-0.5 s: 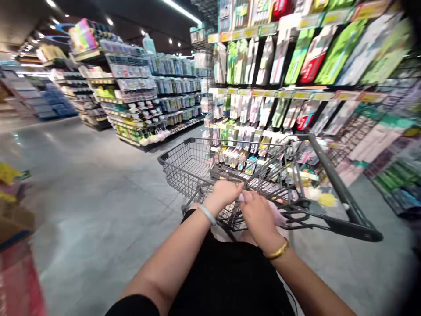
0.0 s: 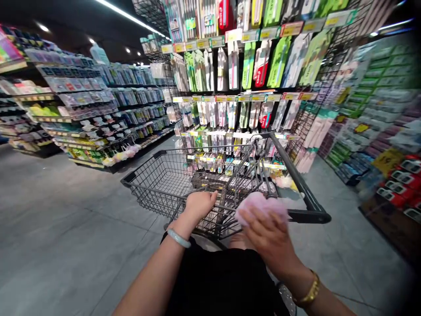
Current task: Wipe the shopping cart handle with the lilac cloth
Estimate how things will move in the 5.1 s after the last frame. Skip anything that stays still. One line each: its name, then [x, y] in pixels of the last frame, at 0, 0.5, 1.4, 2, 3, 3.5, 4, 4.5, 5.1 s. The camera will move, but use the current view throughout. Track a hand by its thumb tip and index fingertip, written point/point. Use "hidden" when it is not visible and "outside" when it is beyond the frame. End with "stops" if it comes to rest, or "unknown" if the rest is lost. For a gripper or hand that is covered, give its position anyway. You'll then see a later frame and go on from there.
black wire shopping cart: [210, 184] [204, 184] [207, 179] [192, 176] [167, 181] [156, 184] [139, 186] [136, 184] [128, 189]
lilac cloth: [262, 211] [284, 204] [280, 183] [236, 198] [204, 185] [208, 192] [186, 193] [177, 185] [201, 178]
left hand: [218, 192]/[209, 203] [215, 190]/[207, 202] [275, 256]/[251, 243] [201, 234]/[201, 248] unknown
right hand: [251, 230]/[241, 226] [277, 231]/[265, 229] [285, 210]/[272, 201] [240, 208]/[229, 205] [186, 195]/[188, 200] [179, 194]/[181, 199] [160, 199]/[165, 201] [166, 192]/[169, 189] [181, 185]/[183, 180]

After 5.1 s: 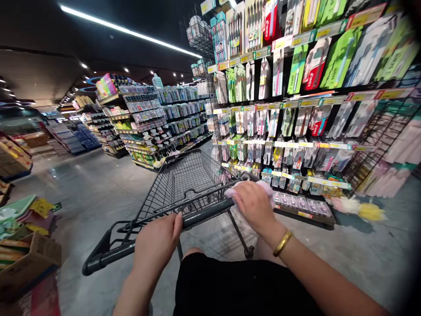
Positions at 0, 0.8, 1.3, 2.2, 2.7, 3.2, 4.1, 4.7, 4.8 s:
black wire shopping cart: [187, 193] [174, 199] [175, 206] [176, 220] [182, 213] [193, 208] [206, 203] [208, 196] [205, 196]
lilac cloth: [253, 190] [226, 212] [204, 240] [203, 220] [203, 220] [200, 229] [198, 224] [229, 206] [227, 207]
left hand: [185, 215]/[180, 225] [197, 223]/[193, 234] unknown
right hand: [234, 196]/[233, 190] [221, 208]/[217, 215] [216, 217]/[204, 225] [201, 227]/[205, 225] [195, 224]/[201, 222] [197, 238]/[200, 226] [193, 233]/[185, 224] [223, 210]/[216, 203] [216, 214]/[211, 203]

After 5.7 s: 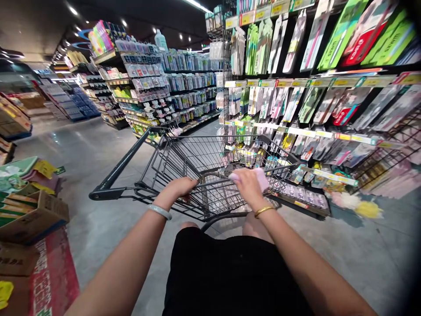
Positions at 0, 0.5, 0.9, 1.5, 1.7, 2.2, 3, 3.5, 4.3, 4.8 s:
black wire shopping cart: [204, 169] [204, 169] [204, 168] [206, 165] [205, 165] [203, 164] [205, 164] [210, 160] [215, 159] [215, 159]
lilac cloth: [253, 179] [213, 180] [212, 195] [197, 193] [208, 200] [222, 205] [242, 202] [257, 188] [271, 191] [275, 193]
left hand: [196, 182]/[193, 193] [197, 183]/[193, 192] [196, 180]/[192, 192] [196, 178]/[190, 189] [196, 177]/[191, 189] [215, 172]/[207, 181] [249, 171]/[239, 181] [249, 172]/[238, 180] [243, 174]/[232, 178] [271, 174]/[259, 178]
right hand: [237, 180]/[234, 173] [217, 191]/[210, 187] [211, 201]/[204, 198] [194, 207]/[188, 204] [206, 208]/[201, 208] [227, 210]/[221, 205] [247, 195]/[249, 194] [264, 181]/[269, 182] [278, 183]/[281, 183] [280, 189]/[285, 188]

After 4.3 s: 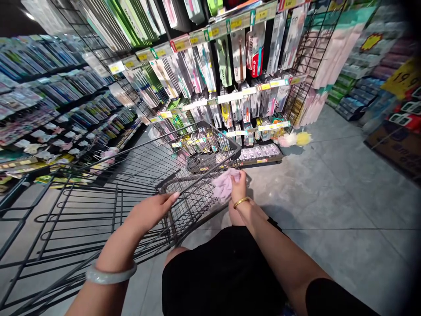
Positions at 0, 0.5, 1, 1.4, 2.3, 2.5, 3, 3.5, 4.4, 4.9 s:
black wire shopping cart: [128, 197] [127, 198] [116, 213] [110, 234] [88, 265] [91, 264] [100, 249] [86, 261] [88, 238] [107, 221]
lilac cloth: [225, 183] [230, 183] [236, 196] [239, 194] [249, 223] [246, 200] [234, 192] [220, 190] [202, 166] [219, 162]
left hand: [180, 192]/[176, 196] [212, 172]/[206, 179] [211, 186]/[202, 192] [207, 199]/[199, 207] [205, 222]/[197, 225] [235, 209]/[224, 202] [242, 216]/[223, 208] [236, 237]/[214, 225] [220, 225]/[209, 220] [220, 227]/[213, 224]
right hand: [227, 172]/[231, 169] [232, 176]/[236, 172] [241, 182]/[245, 180] [246, 180]/[253, 175] [244, 209]/[244, 199] [245, 189]/[246, 181] [232, 186]/[222, 183] [228, 189]/[218, 187] [202, 163]/[200, 164] [218, 162]/[215, 155]

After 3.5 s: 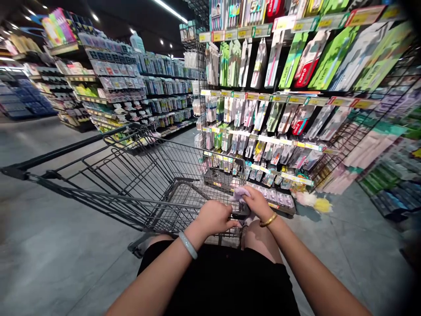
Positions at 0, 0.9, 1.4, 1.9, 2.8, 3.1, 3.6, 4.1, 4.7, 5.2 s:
black wire shopping cart: [155, 184] [164, 172] [171, 171] [176, 168] [181, 168] [180, 169] [182, 170] [186, 172] [191, 175] [189, 175]
lilac cloth: [239, 194] [231, 173] [243, 178] [239, 193] [240, 186] [240, 194] [236, 199] [235, 201] [233, 214] [234, 228]
left hand: [242, 226]/[226, 214] [236, 210]/[225, 208] [232, 215]/[224, 214] [232, 214]/[225, 213] [234, 211]/[227, 210] [234, 210]/[227, 210] [236, 209]/[226, 212] [238, 208]/[227, 212] [242, 207]/[228, 211] [244, 202]/[229, 209]
right hand: [246, 196]/[239, 191] [232, 171]/[230, 171] [243, 177]/[241, 172] [238, 191]/[237, 187] [238, 195]/[239, 185] [237, 199]/[237, 187] [236, 213]/[236, 196] [235, 218]/[236, 200] [234, 229]/[234, 211] [235, 232]/[234, 217]

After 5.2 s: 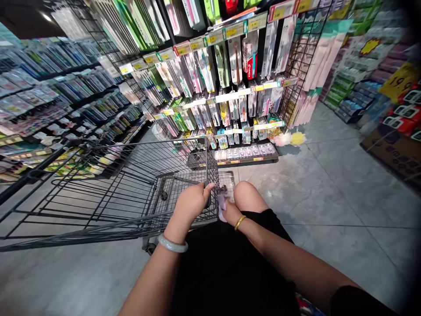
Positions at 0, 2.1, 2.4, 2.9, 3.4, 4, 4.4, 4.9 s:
black wire shopping cart: [135, 189] [106, 210] [105, 207] [103, 208] [108, 209] [106, 209] [101, 213] [105, 212]
lilac cloth: [222, 205] [221, 202] [212, 186] [203, 184] [184, 196] [156, 207] [183, 200] [174, 212]
left hand: [212, 184]/[205, 195] [192, 200]/[193, 194] [171, 210]/[170, 211] [175, 204]/[171, 210] [146, 211]/[143, 214] [147, 210]/[145, 218] [138, 213]/[139, 226] [125, 219]/[129, 230]
right hand: [223, 209]/[218, 195] [226, 200]/[224, 182] [216, 202]/[206, 191] [196, 196]/[189, 191] [185, 203]/[182, 190] [160, 213]/[162, 204] [187, 204]/[185, 195] [185, 217]/[177, 211]

